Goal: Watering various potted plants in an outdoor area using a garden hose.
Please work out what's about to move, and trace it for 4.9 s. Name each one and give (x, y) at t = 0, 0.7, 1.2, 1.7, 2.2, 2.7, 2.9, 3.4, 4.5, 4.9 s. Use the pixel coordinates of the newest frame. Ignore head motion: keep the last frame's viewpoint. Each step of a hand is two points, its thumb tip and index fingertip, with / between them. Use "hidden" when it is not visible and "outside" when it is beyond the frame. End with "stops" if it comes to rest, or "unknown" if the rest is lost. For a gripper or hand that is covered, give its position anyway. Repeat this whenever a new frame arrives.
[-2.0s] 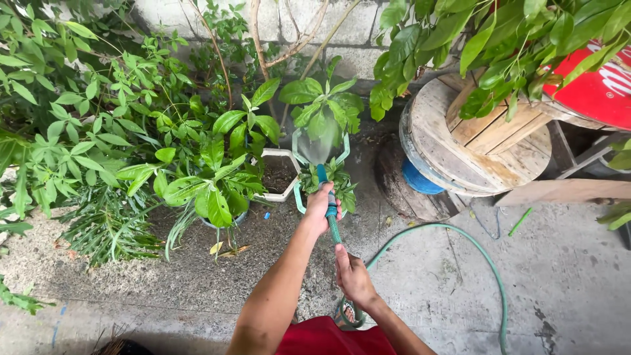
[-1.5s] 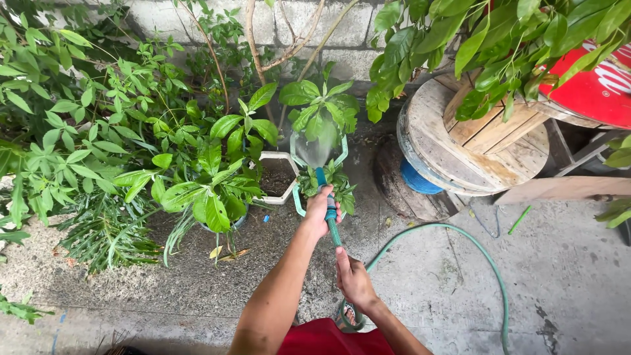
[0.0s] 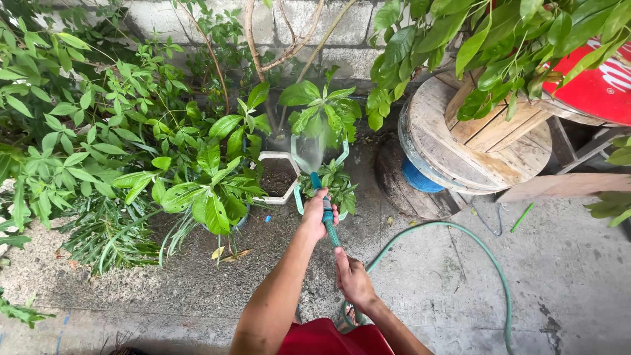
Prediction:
green garden hose with teal spray nozzle: (328, 221) (327, 221) (326, 221) (321, 224) (325, 211) (318, 187) (308, 186) (294, 202) (319, 162) (339, 153)
left hand: (325, 188)/(329, 198) (324, 189)/(329, 199) (324, 189)/(328, 200) (317, 193)/(321, 204) (323, 177)/(326, 187) (319, 150)/(321, 160) (306, 148)/(309, 159) (293, 169)/(297, 180) (325, 121)/(326, 132) (358, 106)/(355, 116)
right hand: (339, 249)/(340, 275) (338, 249)/(339, 274) (338, 249)/(338, 275) (333, 253)/(334, 280) (335, 243)/(334, 268) (326, 222)/(324, 246) (316, 219)/(314, 242) (301, 231)/(304, 256) (322, 198)/(317, 222) (331, 194)/(318, 216)

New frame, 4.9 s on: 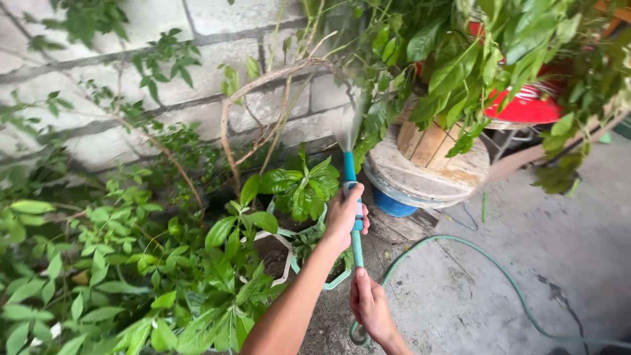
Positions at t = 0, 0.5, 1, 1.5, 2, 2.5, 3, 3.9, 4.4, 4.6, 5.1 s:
green garden hose with teal spray nozzle: (356, 231) (405, 234) (459, 242) (465, 225) (504, 193) (529, 177) (523, 157) (565, 148) (577, 127) (577, 127) (581, 135)
left hand: (360, 185)/(357, 193) (411, 190)/(407, 198) (460, 200)/(456, 209) (469, 184)/(462, 192) (508, 151)/(501, 160) (532, 139)/(525, 147) (521, 121)/(514, 130) (572, 109)/(558, 116) (585, 80)/(567, 92) (581, 80)/(565, 92) (573, 90)/(561, 96)
right hand: (363, 272)/(358, 298) (413, 278)/(406, 305) (471, 282)/(469, 308) (475, 260)/(473, 284) (511, 225)/(509, 249) (537, 206)/(538, 230) (531, 182)/(536, 203) (571, 177)/(567, 194) (584, 161)/(574, 178) (586, 162)/(577, 180) (599, 168)/(593, 189)

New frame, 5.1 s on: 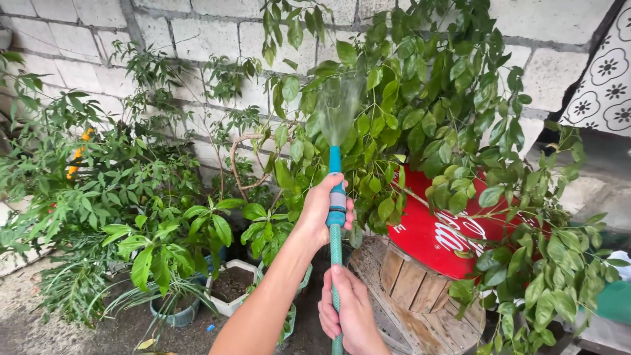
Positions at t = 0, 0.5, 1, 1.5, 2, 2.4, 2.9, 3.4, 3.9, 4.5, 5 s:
green garden hose with teal spray nozzle: (336, 222) (318, 220) (297, 225) (270, 224) (295, 228) (362, 246) (398, 271) (379, 274) (404, 270) (453, 284) (471, 296)
left hand: (339, 175)/(345, 184) (321, 173)/(329, 183) (299, 186)/(306, 197) (272, 188)/(279, 200) (300, 192)/(305, 204) (362, 201)/(373, 216) (392, 217)/(402, 225) (381, 219)/(372, 224) (412, 229)/(407, 226) (465, 238)/(461, 241) (479, 252)/(473, 255)
right hand: (338, 267)/(326, 288) (321, 264)/(305, 282) (300, 258)/(286, 277) (273, 254)/(261, 275) (297, 259)/(285, 279) (366, 279)/(348, 298) (409, 312)/(394, 334) (389, 314)/(380, 341) (409, 309)/(396, 333) (456, 325)/(439, 346) (479, 337)/outside

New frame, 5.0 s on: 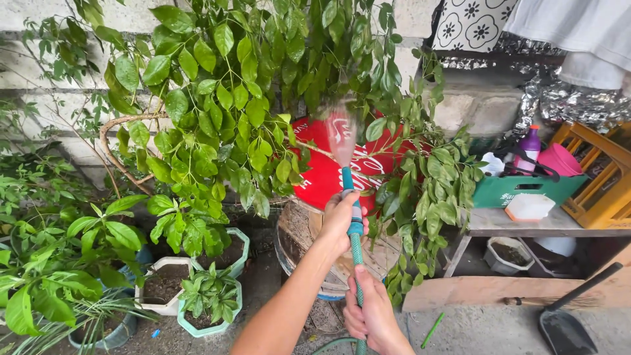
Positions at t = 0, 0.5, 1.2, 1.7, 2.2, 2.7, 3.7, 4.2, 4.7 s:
green garden hose with teal spray nozzle: (355, 233) (357, 207) (336, 194) (287, 217) (300, 239) (366, 244) (457, 248) (524, 256) (593, 260)
left hand: (357, 192)/(354, 196) (357, 157)/(354, 159) (337, 140)/(335, 139) (279, 170)/(278, 173) (282, 201)/(281, 207) (340, 208)/(335, 212) (434, 210)/(425, 216) (511, 222)/(500, 227) (578, 226)/(563, 231)
right hand: (363, 266)/(354, 289) (368, 246)/(359, 271) (346, 233)/(336, 258) (301, 250)/(296, 276) (323, 263)/(327, 287) (394, 265)/(402, 289) (486, 273)/(493, 297) (543, 280)/(555, 302) (613, 282)/(627, 302)

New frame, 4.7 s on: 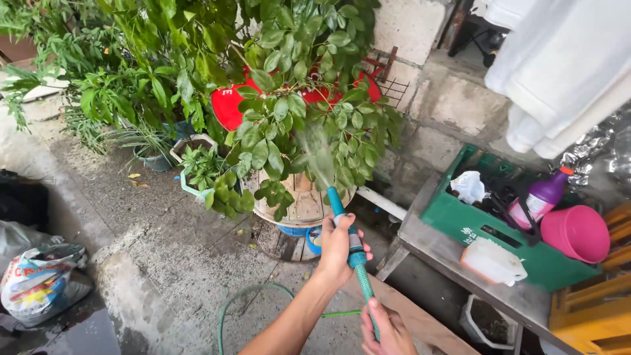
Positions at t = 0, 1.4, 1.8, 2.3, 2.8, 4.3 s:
green garden hose with teal spray nozzle: (358, 262) (398, 290) (425, 286) (379, 264) (372, 252) (276, 210)
left hand: (351, 216)/(346, 217) (389, 246)/(383, 248) (419, 239)/(411, 241) (365, 218)/(360, 223) (369, 206)/(361, 208) (279, 173)/(283, 177)
right hand: (373, 300)/(370, 325) (416, 328)/outside (444, 326)/outside (403, 297)/(399, 328) (388, 288)/(382, 318) (277, 240)/(268, 260)

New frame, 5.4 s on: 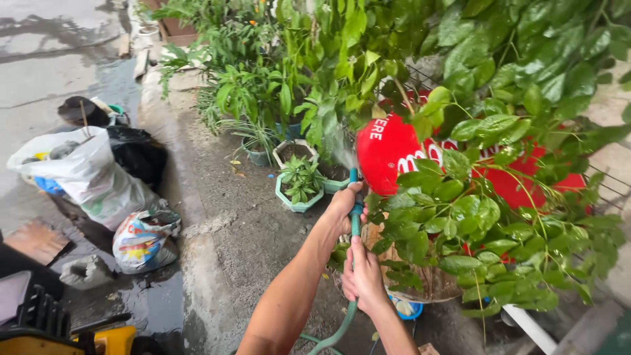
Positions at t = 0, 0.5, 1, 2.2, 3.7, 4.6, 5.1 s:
green garden hose with teal spray nozzle: (356, 215) (334, 213) (303, 187) (270, 133) (240, 154) (241, 146) (242, 129)
left hand: (359, 182)/(361, 192) (342, 186)/(345, 197) (313, 169)/(314, 178) (283, 116)/(282, 125) (256, 149)/(252, 156) (260, 144)/(255, 151) (261, 123)/(257, 130)
right hand: (359, 238)/(351, 260) (332, 233)/(327, 253) (294, 196)/(289, 213) (257, 142)/(251, 156) (224, 153)/(223, 165) (224, 141)/(220, 153) (227, 129)/(219, 140)

